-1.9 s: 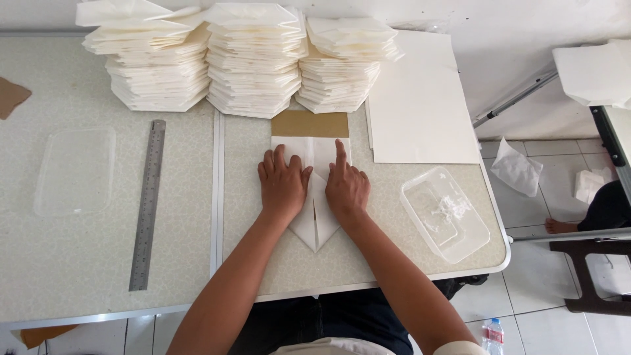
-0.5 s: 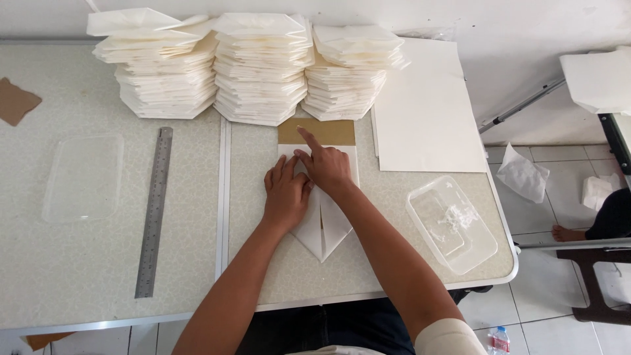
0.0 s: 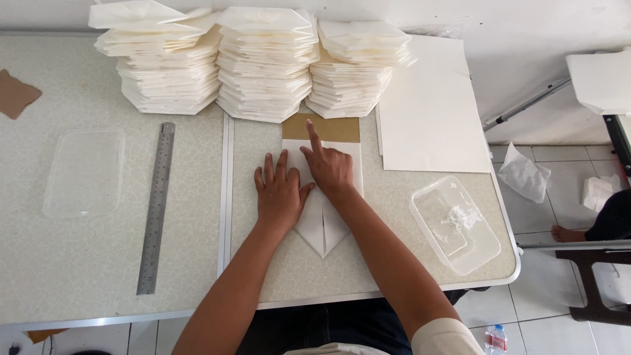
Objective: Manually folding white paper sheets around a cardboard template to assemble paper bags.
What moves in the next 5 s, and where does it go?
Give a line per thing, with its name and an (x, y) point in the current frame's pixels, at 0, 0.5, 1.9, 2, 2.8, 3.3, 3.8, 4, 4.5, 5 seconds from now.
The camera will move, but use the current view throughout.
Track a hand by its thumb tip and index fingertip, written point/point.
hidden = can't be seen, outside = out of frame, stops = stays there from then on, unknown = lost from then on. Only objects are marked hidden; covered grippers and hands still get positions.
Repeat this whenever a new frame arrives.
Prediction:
white paper bag: (321, 202) (325, 197) (332, 195) (332, 194) (331, 195) (332, 194) (330, 193) (328, 195) stops
left hand: (311, 184)/(297, 184) (322, 193)/(330, 175) (323, 194)/(330, 170) (323, 194)/(331, 170) (324, 195)/(326, 175) (323, 195)/(326, 175) (323, 195)/(319, 174) (323, 194)/(318, 180) (311, 199)/(308, 196) (307, 202)/(303, 200)
right hand: (304, 150)/(310, 123) (338, 133)/(350, 111) (346, 245)/(366, 206) (371, 228)/(385, 194) (465, 225)/(449, 210) (476, 228)/(463, 195) (382, 221)/(366, 186) (354, 216)/(345, 184) (345, 198)/(348, 157) (345, 197)/(345, 163)

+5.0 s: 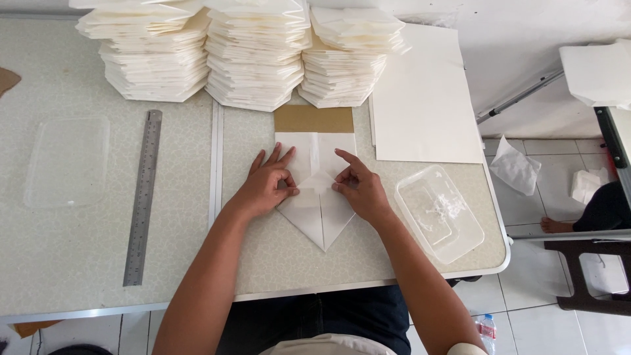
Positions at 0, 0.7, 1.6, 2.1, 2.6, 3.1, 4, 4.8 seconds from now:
left hand: (299, 193)/(294, 191) (302, 193)/(302, 190) (308, 199)/(310, 198) (309, 200)/(310, 200) (309, 203)/(311, 203) (320, 204)/(314, 201) (326, 204)/(311, 197) (326, 205)/(311, 197)
right hand: (337, 188)/(337, 153) (335, 192)/(326, 167) (328, 198)/(321, 172) (328, 201)/(319, 177) (328, 208)/(318, 176) (329, 212)/(315, 181) (339, 233)/(325, 220) (344, 228)/(331, 218)

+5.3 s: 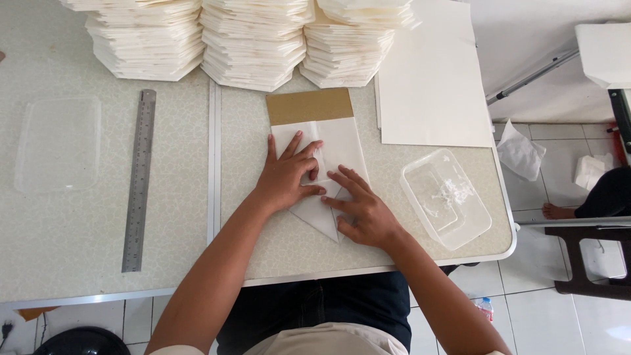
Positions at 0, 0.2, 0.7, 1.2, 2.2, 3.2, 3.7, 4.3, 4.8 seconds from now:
white paper bag: (324, 173) (323, 174) (325, 173) (326, 175) (313, 164) (311, 160) (305, 163) stops
gold cardboard template: (310, 106) (308, 107) (310, 107) (305, 112) (298, 103) (304, 103) (298, 102) stops
left hand: (326, 190)/(312, 182) (326, 189)/(312, 182) (327, 190)/(314, 179) (330, 197)/(318, 189) (309, 165)/(301, 168) (305, 209)/(316, 197) (302, 220)/(311, 208) (308, 236)/(314, 217) (322, 239)/(325, 227)
right hand: (341, 217)/(322, 201) (345, 214)/(329, 203) (347, 218)/(333, 190) (355, 228)/(353, 180) (322, 215)/(314, 217) (322, 204)/(317, 201) (318, 238)/(309, 172) (318, 246)/(304, 189) (319, 252)/(307, 185)

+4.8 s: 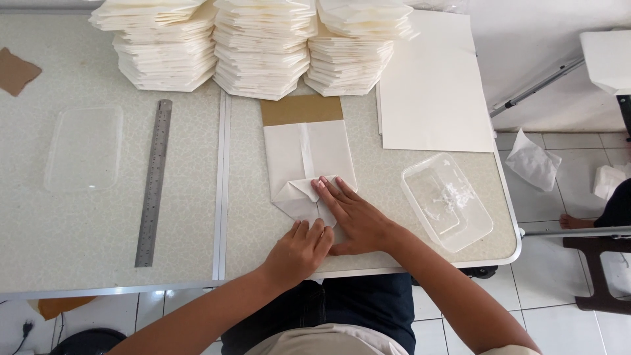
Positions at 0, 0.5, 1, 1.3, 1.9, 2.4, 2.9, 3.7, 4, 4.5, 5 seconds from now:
left hand: (325, 240)/(329, 228) (328, 236)/(325, 231) (321, 217)/(324, 213) (318, 207)/(321, 202) (308, 204)/(308, 192) (310, 202)/(309, 199) (309, 199)/(307, 202) (308, 195)/(296, 181) (306, 196)/(303, 192) (309, 196)/(307, 193) (299, 201)/(312, 200)
right hand: (322, 253)/(311, 187) (329, 247)/(316, 183) (331, 222)/(333, 171) (328, 209)/(332, 165) (320, 205)/(325, 163) (318, 200)/(321, 160) (316, 199)/(321, 163) (316, 199)/(325, 145) (321, 197)/(328, 152) (320, 196)/(330, 157) (338, 190)/(335, 156)

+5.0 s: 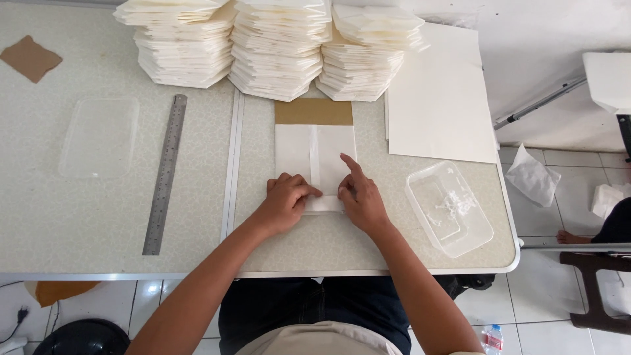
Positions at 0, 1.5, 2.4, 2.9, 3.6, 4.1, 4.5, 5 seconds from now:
white paper bag: (315, 168) (320, 176) (317, 131) (333, 127) (325, 139) (289, 132) (231, 97) (255, 74)
gold cardboard template: (314, 111) (314, 116) (374, 73) (417, 118) (403, 138) (403, 134) (434, 138) (304, 171)
left hand: (304, 200)/(317, 200) (301, 168)/(288, 144) (280, 153)/(280, 149) (281, 147)/(279, 148) (270, 142)/(272, 151) (243, 138)/(244, 143) (188, 131)/(190, 135) (207, 106)/(209, 105)
right hand: (343, 191)/(341, 158) (327, 138)/(316, 101) (383, 102)/(412, 67) (438, 115)/(498, 78) (422, 132)/(469, 101) (458, 131)/(517, 100) (514, 141)/(585, 112) (366, 149)/(383, 114)

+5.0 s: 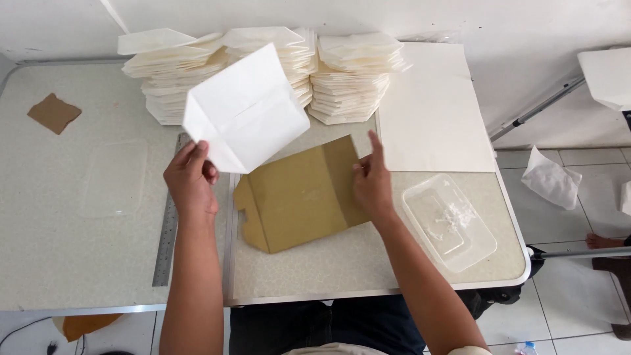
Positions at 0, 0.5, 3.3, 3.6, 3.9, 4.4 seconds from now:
white paper bag: (246, 108) (312, 31) hidden hidden hidden hidden
gold cardboard template: (301, 193) (298, 208) (288, 214) (295, 207) (297, 213) (290, 211)
left hand: (205, 141)/(207, 140) (303, 77)/(296, 86) unknown
right hand: (359, 168)/(372, 133) (342, 173)/(350, 139) (340, 176)/(358, 139) (341, 175)/(358, 139) (344, 173)/(361, 137) (382, 161)/(412, 130)

